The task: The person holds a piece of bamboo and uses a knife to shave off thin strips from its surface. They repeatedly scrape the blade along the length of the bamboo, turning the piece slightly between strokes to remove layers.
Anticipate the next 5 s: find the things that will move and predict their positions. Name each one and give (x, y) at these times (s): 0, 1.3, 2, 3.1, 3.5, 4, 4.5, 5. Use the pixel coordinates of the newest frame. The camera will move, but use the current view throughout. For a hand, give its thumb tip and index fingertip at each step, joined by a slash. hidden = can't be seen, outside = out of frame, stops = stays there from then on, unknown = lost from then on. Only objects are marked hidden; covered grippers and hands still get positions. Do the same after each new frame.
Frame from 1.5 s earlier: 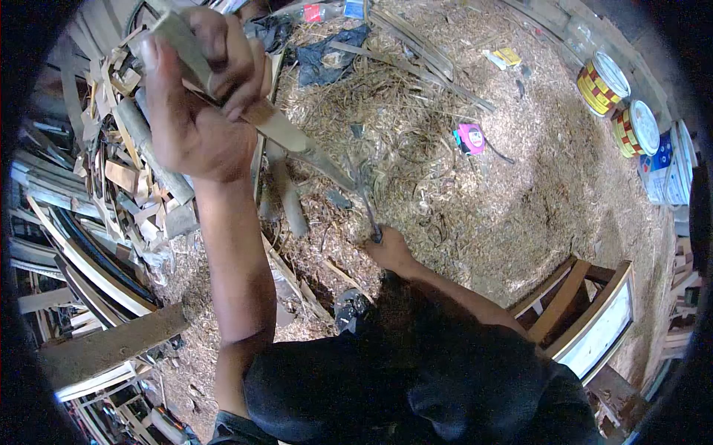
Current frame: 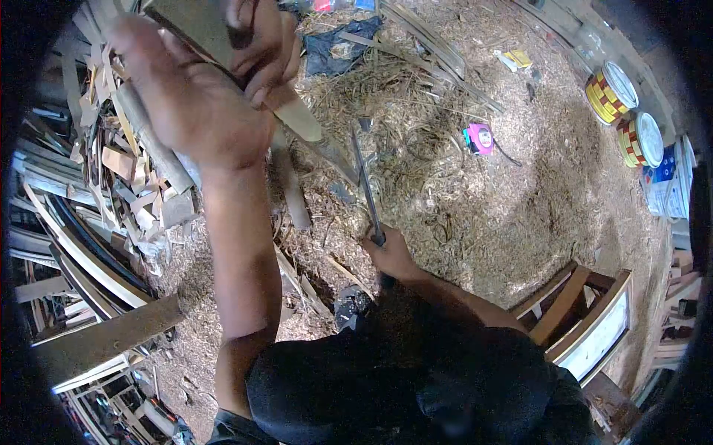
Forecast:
long bamboo slat: (296, 120) (314, 126) (302, 113) (319, 104) (307, 99) (315, 108) (319, 110) (297, 105)
long knife with black handle: (368, 195) (371, 200) (361, 170) (371, 185) (360, 160) (352, 144) (360, 160) (375, 187)
left hand: (88, 59)/(226, 23) (129, 10)/(243, 8) outside outside outside outside outside outside
right hand: (365, 240)/(370, 240) (368, 241)/(376, 241) (360, 217)/(361, 223) (367, 234)/(367, 239) (359, 216)/(359, 221) (350, 209)/(347, 211) (362, 216)/(362, 222) (370, 232)/(376, 240)

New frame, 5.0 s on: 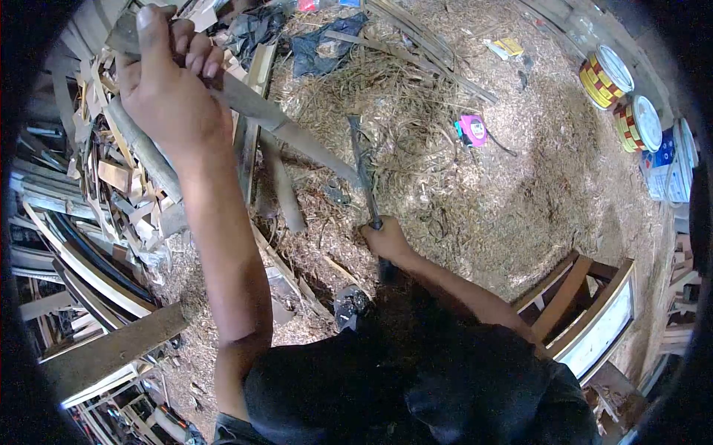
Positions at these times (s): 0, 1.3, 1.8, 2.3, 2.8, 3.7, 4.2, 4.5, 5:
long bamboo slat: (266, 113) (261, 119) (263, 122) (266, 132) (264, 127) (249, 112) (255, 106) (260, 100) (257, 121)
long knife with black handle: (367, 186) (338, 164) (362, 192) (327, 168) (353, 185) (344, 184) (368, 195) (356, 181) (309, 135)
left hand: (151, 17)/(173, 17) (114, 32)/(178, 35) (107, 36)/(171, 46) (82, 68)/(155, 72) (95, 52)/(163, 58) (126, 36)/(159, 32) (119, 49)/(173, 12) (126, 40)/(170, 27) (144, 24)/(167, 30)
right hand: (364, 232)/(370, 239) (345, 228)/(347, 228) (363, 233)/(368, 239) (342, 232)/(344, 227) (354, 243)/(357, 243) (350, 232)/(355, 234) (365, 237)/(373, 242) (357, 224)/(365, 232) (319, 209)/(324, 210)

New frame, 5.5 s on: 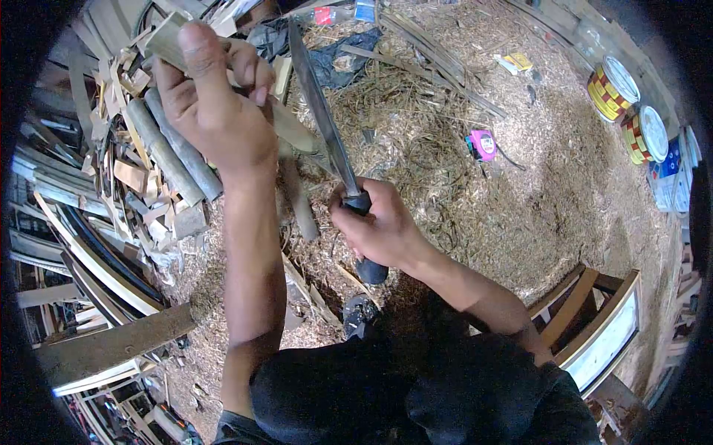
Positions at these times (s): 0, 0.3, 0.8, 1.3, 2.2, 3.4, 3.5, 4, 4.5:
long bamboo slat: (292, 130) (291, 133) (303, 140) (308, 146) (298, 142) (281, 128) (284, 126) (293, 146) (298, 141)
long knife with black handle: (333, 140) (342, 155) (354, 159) (349, 156) (343, 161) (376, 202) (367, 191) (350, 166) (357, 177)
left hand: (189, 27)/(206, 44) (188, 33)/(202, 47) (205, 26)/(220, 45) (194, 43)/(218, 54) (163, 57)/(208, 54) (163, 41)/(203, 44) (173, 30)/(208, 39) (170, 61)/(223, 70) (166, 57)/(218, 59)
right hand: (332, 210)/(334, 212) (346, 223)/(350, 225) (359, 227)/(363, 230) (361, 226)/(366, 230) (361, 227)/(366, 232) (379, 241)/(388, 246) (372, 238)/(381, 245) (360, 226)/(365, 232) (369, 232)/(371, 235)

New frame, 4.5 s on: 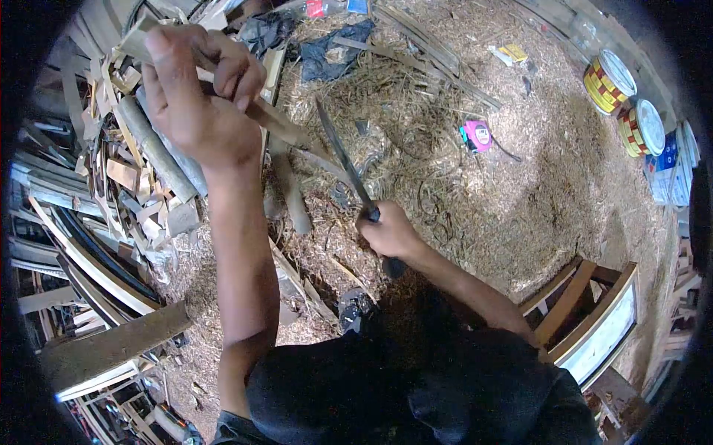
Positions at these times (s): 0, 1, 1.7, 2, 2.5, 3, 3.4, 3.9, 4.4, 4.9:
long bamboo slat: (285, 129) (262, 119) (273, 124) (279, 122) (274, 121) (255, 116) (252, 121) (265, 123) (275, 117) (281, 118)
long knife with black handle: (350, 169) (333, 154) (341, 165) (345, 168) (368, 193) (368, 194) (371, 202) (339, 176) (371, 200) (333, 160)
left hand: (148, 47)/(202, 48) (158, 21)/(201, 45) (156, 32)/(203, 56) (158, 24)/(205, 52) (151, 31)/(195, 55) (111, 61)/(201, 36) (112, 66)/(182, 60) (117, 63)/(194, 55) (131, 48)/(199, 41) (143, 40)/(193, 47)
right hand: (362, 224)/(365, 228) (340, 215)/(344, 219) (356, 221)/(361, 225) (361, 221)/(366, 225) (373, 233)/(383, 240) (374, 236)/(382, 235) (377, 243)/(386, 247) (347, 230)/(351, 230) (369, 242)/(375, 243) (344, 227)/(351, 227)

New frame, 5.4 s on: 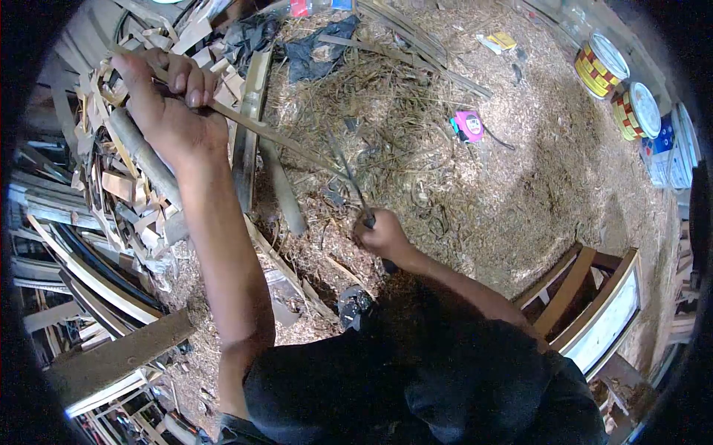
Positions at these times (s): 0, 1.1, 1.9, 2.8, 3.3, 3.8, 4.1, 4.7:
long bamboo slat: (252, 126) (274, 116) (264, 110) (278, 101) (281, 99) (284, 104) (270, 105) (268, 107)
long knife with black handle: (353, 181) (367, 185) (307, 132) (327, 138) (357, 160) (370, 175) (372, 184) (357, 168)
left hand: (111, 67)/(162, 65) (180, 39)/(193, 42) (139, 69)/(187, 39) (184, 40)/(217, 29) (202, 26)/(207, 25) (207, 19)/(204, 27) (191, 34)/(189, 41) (185, 37)/(190, 38)
right hand: (359, 225)/(365, 228) (370, 236)/(375, 238) (320, 203)/(323, 204) (330, 203)/(331, 205) (358, 219)/(363, 223) (365, 225)/(370, 228) (365, 226)/(372, 231) (357, 218)/(362, 225)

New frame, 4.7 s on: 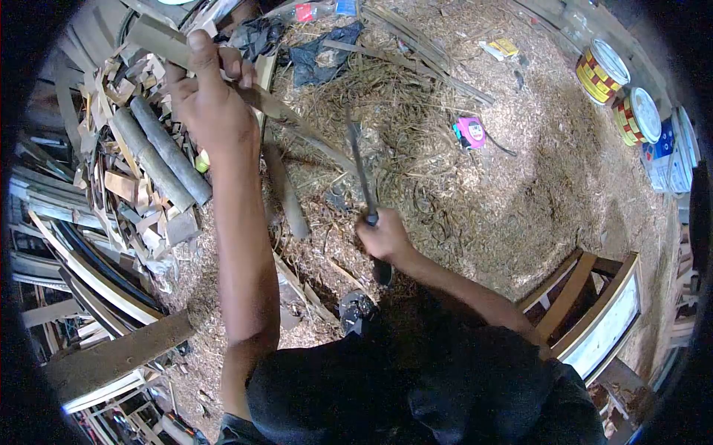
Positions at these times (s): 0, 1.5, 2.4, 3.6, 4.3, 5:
long bamboo slat: (276, 110) (281, 115) (275, 121) (289, 121) (295, 124) (286, 131)
long knife with black handle: (361, 172) (375, 189) (321, 154) (346, 159) (366, 183) (335, 155)
left hand: (196, 38)/(200, 39) (202, 34)/(209, 50) (158, 93)/(221, 84) (178, 84)/(261, 72) (186, 77)/(256, 67) (182, 81)/(242, 75)
right hand: (360, 222)/(364, 229) (373, 224)/(378, 232) (335, 228)/(338, 224) (354, 224)/(359, 227) (367, 230)/(375, 236) (342, 226)/(347, 227)

